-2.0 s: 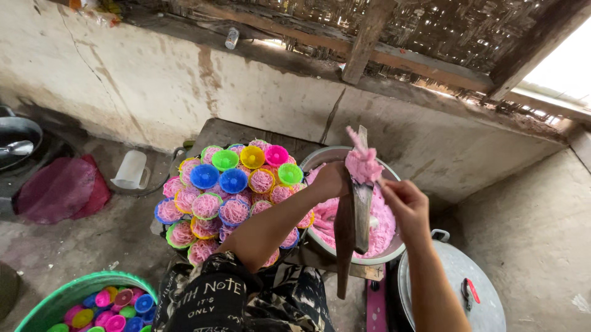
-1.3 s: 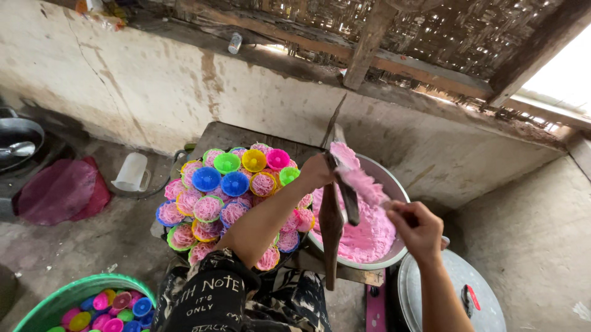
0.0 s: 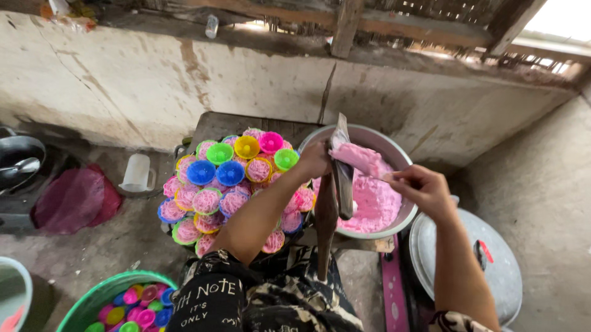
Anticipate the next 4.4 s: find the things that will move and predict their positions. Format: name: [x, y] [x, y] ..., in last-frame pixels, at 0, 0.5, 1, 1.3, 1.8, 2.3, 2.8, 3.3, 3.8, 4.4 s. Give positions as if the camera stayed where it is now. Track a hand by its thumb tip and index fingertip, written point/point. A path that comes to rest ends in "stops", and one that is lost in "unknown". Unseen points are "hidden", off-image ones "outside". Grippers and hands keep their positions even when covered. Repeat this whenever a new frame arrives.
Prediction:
wooden press handle with metal cylinder: [342, 164] [257, 104] [237, 199] [235, 188] [246, 185] [246, 187] [265, 147] [254, 148] [251, 154] [257, 156]
wooden press handle with white plunger: [325, 205] [345, 189] [337, 187] [287, 174] [263, 174] [322, 147] [283, 117] [268, 125] [264, 133] [269, 135]
wooden-handled spatula: [382, 173] hidden hidden hidden hidden hidden [377, 225] stops
left hand: [339, 161]/[340, 149] [290, 132]/[290, 114] [251, 208]/[253, 175] [232, 203]/[228, 188] [244, 198]/[233, 192] [187, 132]/[179, 39] [170, 71]/[205, 54] [154, 81]/[180, 68] [155, 88]/[182, 79] [153, 82]/[189, 69]
right hand: [393, 181]/[396, 176] [377, 187]/[356, 186] [347, 212]/[322, 164] [275, 213]/[291, 143] [268, 216]/[264, 151] [326, 164]/[284, 187] [330, 135]/[318, 162] [318, 147]/[313, 156] [311, 159]/[308, 163] [316, 159]/[314, 163]

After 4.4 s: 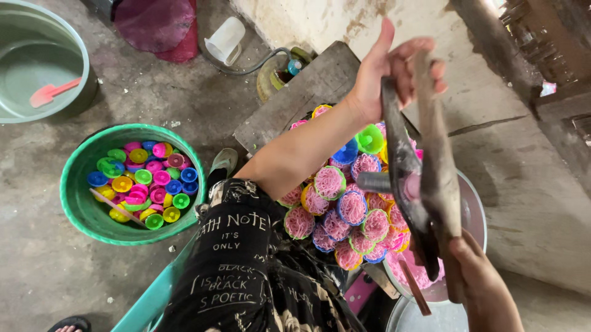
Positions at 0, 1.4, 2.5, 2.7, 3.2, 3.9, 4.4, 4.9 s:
wooden press handle with metal cylinder: [404, 183] [368, 143] [365, 109] [365, 105] [471, 210] [358, 225] [236, 183] [150, 168]
wooden press handle with white plunger: [440, 180] [392, 132] [389, 113] [390, 101] [555, 248] outside [364, 194] [277, 158]
left hand: [383, 21]/[436, 41] outside/[373, 3] [365, 134]/[390, 93] [382, 130]/[386, 104] [456, 204]/[461, 197] [356, 243]/[363, 228] [281, 188]/[281, 163] [190, 166]/[179, 142]
right hand: [457, 238]/[433, 219] [423, 180]/[414, 190] [402, 179]/[394, 176] [401, 176]/[392, 173] [588, 225]/outside outside [412, 227]/[433, 214] [367, 185]/[357, 168]

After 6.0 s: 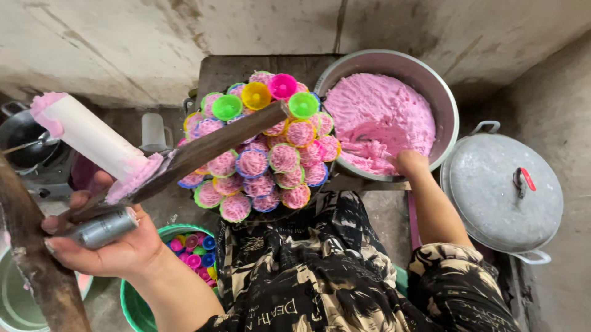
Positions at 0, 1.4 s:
wooden press handle with metal cylinder: [37, 244] [110, 213]
wooden press handle with white plunger: [139, 180] [246, 180]
wooden-handled spatula: [392, 161] [378, 168]
left hand: [57, 245]/[60, 227] [144, 218]/[146, 191]
right hand: [385, 157]/[401, 158] [376, 172]/[381, 170]

